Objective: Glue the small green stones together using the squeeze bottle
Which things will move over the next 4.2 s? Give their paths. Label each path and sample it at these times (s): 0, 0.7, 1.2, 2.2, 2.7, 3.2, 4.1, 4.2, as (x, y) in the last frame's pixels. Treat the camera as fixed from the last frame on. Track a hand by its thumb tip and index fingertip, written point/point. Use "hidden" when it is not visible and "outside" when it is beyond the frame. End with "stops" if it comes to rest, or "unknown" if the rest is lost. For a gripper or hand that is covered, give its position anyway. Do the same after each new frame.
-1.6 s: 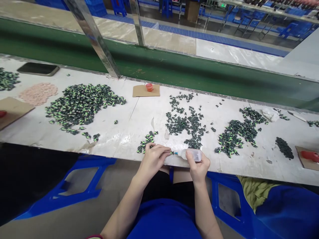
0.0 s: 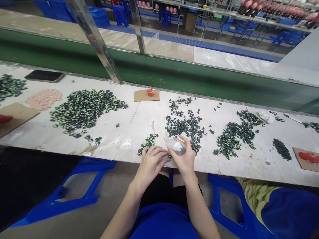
clear squeeze bottle with blue tip: (177, 147) (170, 140) stops
small green and black stone: (169, 157) (172, 159) (173, 158) (178, 155) (178, 156) (182, 161) (179, 158) (178, 158)
tiny dark green stone: hidden (215, 152) (204, 153) (179, 155) (179, 156) (183, 161) (180, 159) (179, 159)
left hand: (168, 158)/(170, 156) (170, 155)/(172, 159) (169, 157)/(172, 158) (173, 155)/(179, 156) (175, 158)/(179, 157) (176, 159)/(182, 161) (174, 158)/(180, 158) (173, 157)/(179, 157)
right hand: (170, 147)/(178, 138) (208, 144)/(205, 143) (206, 142)/(204, 146) (180, 158)/(177, 156) (181, 161)/(176, 160) (184, 164)/(182, 163) (182, 161)/(178, 161) (181, 162)/(178, 161)

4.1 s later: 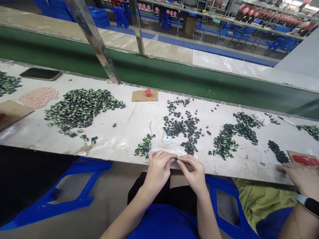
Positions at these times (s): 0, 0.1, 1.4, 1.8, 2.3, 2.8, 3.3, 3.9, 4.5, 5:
clear squeeze bottle with blue tip: (167, 140) (167, 140) (167, 140) (167, 140) (191, 147) (209, 155) (212, 156) (202, 157) (194, 157) (189, 157)
small green and black stone: (176, 158) (175, 158) (219, 149) hidden hidden hidden hidden hidden hidden hidden
left hand: (171, 158)/(177, 158) (170, 157)/(176, 157) (147, 148)/(149, 147) (151, 148)/(150, 149) (154, 145)/(153, 145) (154, 136)/(156, 136) (174, 153)/(174, 153) (166, 152)/(174, 153) (166, 153)/(171, 151) (168, 153)/(170, 152)
right hand: (179, 161)/(175, 161) (178, 161)/(174, 161) (221, 150)/(219, 149) (165, 144)/(175, 132) (183, 148)/(189, 147) (211, 155)/(209, 150) (211, 154)/(208, 153) (199, 154)/(198, 153) (192, 154)/(192, 155) (186, 153)/(187, 158)

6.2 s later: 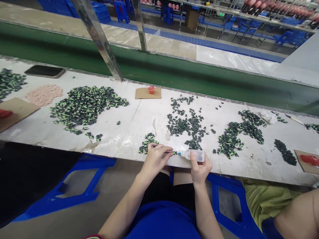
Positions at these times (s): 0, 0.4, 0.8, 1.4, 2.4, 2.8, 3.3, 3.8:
clear squeeze bottle with blue tip: (194, 155) (195, 155) (208, 154) (176, 140) stops
small green and black stone: (175, 153) (175, 153) (175, 153) (173, 155) (174, 154) (180, 157) (181, 157) (184, 158)
tiny dark green stone: hidden hidden hidden hidden (196, 152) (182, 156) (182, 157) (185, 157)
left hand: (173, 153)/(173, 151) (172, 152)/(173, 151) (172, 154)/(173, 152) (169, 155)/(172, 155) (171, 154)/(175, 154) (177, 155)/(180, 156) (178, 157)/(181, 157) (184, 161)/(182, 153)
right hand: (192, 152)/(192, 158) (192, 151)/(192, 158) (208, 152)/(205, 152) (177, 143)/(183, 131) (198, 153)/(195, 151) (184, 157)/(182, 156) (183, 159)/(182, 160) (188, 159)/(187, 161)

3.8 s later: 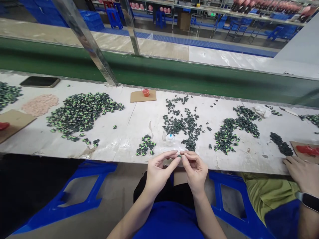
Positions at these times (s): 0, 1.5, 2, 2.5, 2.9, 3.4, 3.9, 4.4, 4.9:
clear squeeze bottle with blue tip: (170, 139) (170, 139) (170, 139) (170, 139) (170, 139) (188, 144) (196, 152) (190, 154) (191, 154)
small green and black stone: (179, 156) (182, 159) (181, 159) (220, 144) hidden hidden hidden hidden hidden
small green and black stone: hidden hidden hidden hidden hidden (164, 156) (173, 153) stops
left hand: (179, 159)/(178, 152) (180, 159)/(183, 153) (177, 155)/(180, 150) (146, 144)/(149, 143) (146, 154)/(152, 153) (159, 154)/(161, 156) (169, 152)/(171, 151) (167, 152)/(172, 151) (166, 152)/(172, 152)
right hand: (183, 157)/(183, 159) (185, 162)/(182, 159) (183, 161)/(180, 161) (219, 144)/(220, 142) (167, 145)/(171, 134) (182, 150)/(187, 143) (192, 148)/(193, 152) (187, 150)/(187, 153) (187, 149)/(188, 155)

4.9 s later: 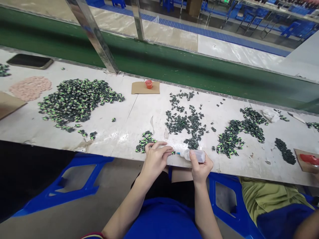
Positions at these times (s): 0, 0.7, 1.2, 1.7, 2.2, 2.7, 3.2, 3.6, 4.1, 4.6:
clear squeeze bottle with blue tip: (194, 156) (194, 156) (194, 156) (205, 151) (171, 138) stops
small green and black stone: (173, 153) (174, 152) (174, 152) (173, 153) (171, 154) (171, 155) (174, 156) (176, 154) (176, 156) (182, 158)
tiny dark green stone: hidden hidden hidden hidden hidden hidden (200, 138) (184, 152) (178, 155) (183, 158)
left hand: (167, 151)/(174, 151) (168, 151)/(174, 151) (167, 151)/(173, 151) (168, 152)/(173, 152) (168, 155)/(170, 153) (168, 154)/(171, 155) (172, 156)/(174, 156) (173, 155)/(176, 154) (172, 155)/(177, 155) (177, 157)/(182, 158)
right hand: (190, 151)/(191, 156) (190, 151)/(189, 155) (190, 150)/(190, 157) (201, 149)/(203, 148) (171, 144)/(179, 134) (199, 140)/(197, 140) (202, 137)/(199, 138) (186, 153)/(182, 152) (180, 156)/(176, 157) (185, 160)/(181, 162)

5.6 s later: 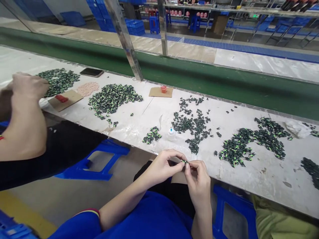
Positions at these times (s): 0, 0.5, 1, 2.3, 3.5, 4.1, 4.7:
clear squeeze bottle with blue tip: (171, 131) (171, 131) (180, 141) (178, 141) (173, 139) stops
small green and black stone: (185, 162) (191, 164) (201, 164) (197, 159) (177, 155) (173, 157) (175, 162)
tiny dark green stone: (186, 162) (192, 164) (202, 164) (198, 159) (178, 156) (174, 157) (176, 163)
left hand: (184, 162)/(188, 163) (179, 153)/(171, 145) (184, 150)/(176, 130) (180, 146)/(175, 126) (173, 154)/(178, 153) (170, 154)/(175, 157) (169, 156)/(172, 161)
right hand: (187, 165)/(185, 167) (194, 166)/(192, 167) (203, 165)/(201, 167) (199, 160)/(198, 162) (180, 157)/(178, 159) (175, 158)/(174, 159) (177, 164)/(180, 154)

